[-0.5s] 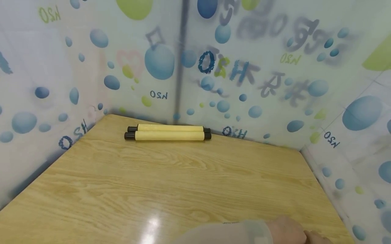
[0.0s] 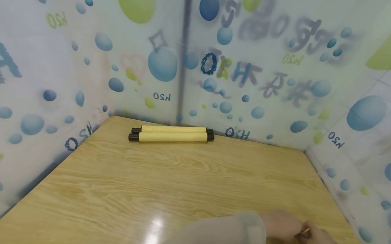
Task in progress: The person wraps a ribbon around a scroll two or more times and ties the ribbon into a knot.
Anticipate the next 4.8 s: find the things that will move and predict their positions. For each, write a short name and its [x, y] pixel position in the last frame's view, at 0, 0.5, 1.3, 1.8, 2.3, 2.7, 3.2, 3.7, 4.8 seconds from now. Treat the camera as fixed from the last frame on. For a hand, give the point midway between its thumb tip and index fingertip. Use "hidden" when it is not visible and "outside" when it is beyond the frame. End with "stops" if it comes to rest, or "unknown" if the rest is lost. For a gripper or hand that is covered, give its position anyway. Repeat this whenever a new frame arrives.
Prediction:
green patterned ribbon: hidden [291, 226] [260, 213] [240, 203] [229, 198] [220, 195] [209, 195] [202, 196] [206, 202]

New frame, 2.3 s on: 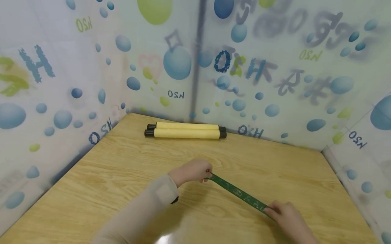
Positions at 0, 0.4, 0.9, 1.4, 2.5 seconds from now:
green patterned ribbon: [241, 194] [231, 191] [221, 190] [214, 191] [217, 197]
left hand: [208, 178] [191, 172] [167, 168] [148, 167] [113, 165]
right hand: [263, 212] [263, 211] [263, 211] [266, 213] [293, 218]

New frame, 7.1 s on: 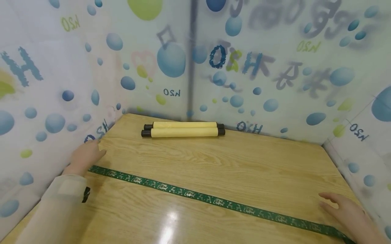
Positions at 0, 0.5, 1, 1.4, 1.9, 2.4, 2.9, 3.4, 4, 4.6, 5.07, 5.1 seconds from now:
yellow scroll with black ends: [184, 129] [184, 129] [184, 129] [184, 129] [184, 131] [184, 132] [187, 134] [189, 138] [191, 140] [196, 145] [203, 149] [204, 150]
left hand: [99, 147] [133, 131] [152, 124] [165, 123] [174, 123] [173, 127] [174, 129] [176, 138] [179, 141] [186, 147] [193, 154] [194, 154]
right hand: [314, 198] [266, 158] [230, 143] [214, 144] [203, 142] [196, 140] [193, 142] [193, 142] [195, 141] [202, 144] [208, 146] [208, 146]

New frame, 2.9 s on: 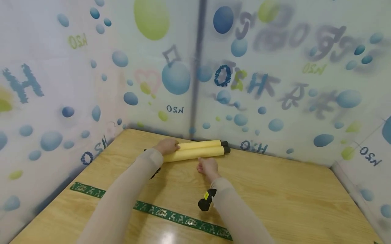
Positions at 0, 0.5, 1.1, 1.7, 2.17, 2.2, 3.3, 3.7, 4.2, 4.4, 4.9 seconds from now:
yellow scroll with black ends: [189, 151] [192, 156] [193, 158] [200, 164] [207, 168] [207, 169] [220, 189] [221, 205] [223, 222] [224, 225] [224, 226]
left hand: [176, 145] [178, 155] [181, 158] [188, 165] [196, 173] [197, 174] [209, 189] [209, 209] [210, 228] [211, 233] [210, 232]
right hand: [196, 160] [196, 160] [198, 158] [206, 162] [212, 165] [212, 165] [225, 181] [227, 198] [229, 215] [228, 219] [228, 224]

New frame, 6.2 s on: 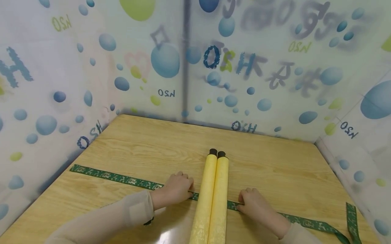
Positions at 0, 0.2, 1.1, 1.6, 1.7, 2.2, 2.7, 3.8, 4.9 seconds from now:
green patterned ribbon: [213, 201] [213, 200] [212, 199] [211, 199] [211, 200] [228, 203] [229, 207] [231, 211] [235, 205]
left hand: [188, 194] [186, 195] [182, 198] [190, 188] [193, 186] [201, 180] [203, 174] [181, 140] [211, 129]
right hand: [235, 207] [236, 208] [236, 206] [238, 198] [237, 196] [237, 188] [237, 180] [266, 156] [243, 143]

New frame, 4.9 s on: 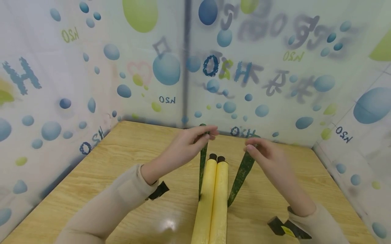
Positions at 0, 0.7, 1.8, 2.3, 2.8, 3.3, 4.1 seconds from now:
green patterned ribbon: [233, 192] [225, 181] [222, 181] [222, 179] [223, 179] [225, 183] [216, 180]
left hand: [211, 131] [232, 141] [216, 176] [216, 176] [213, 170] [212, 176] [176, 170]
right hand: [242, 145] [213, 171] [221, 160] [219, 165] [221, 174] [219, 163] [267, 181]

